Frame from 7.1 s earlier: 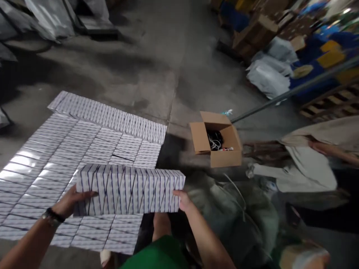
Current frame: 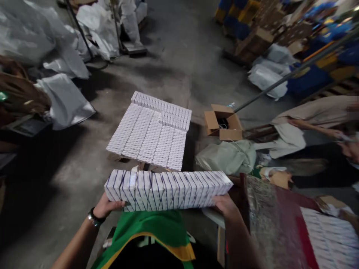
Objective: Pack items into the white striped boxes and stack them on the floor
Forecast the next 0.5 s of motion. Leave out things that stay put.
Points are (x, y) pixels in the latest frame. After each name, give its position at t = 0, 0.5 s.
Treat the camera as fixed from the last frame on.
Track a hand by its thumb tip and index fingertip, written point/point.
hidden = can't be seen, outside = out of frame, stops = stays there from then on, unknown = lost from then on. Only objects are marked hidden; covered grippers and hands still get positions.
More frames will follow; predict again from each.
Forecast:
row of white striped boxes: (167, 190) (143, 140)
left hand: (123, 206)/(127, 190) (110, 133)/(113, 130)

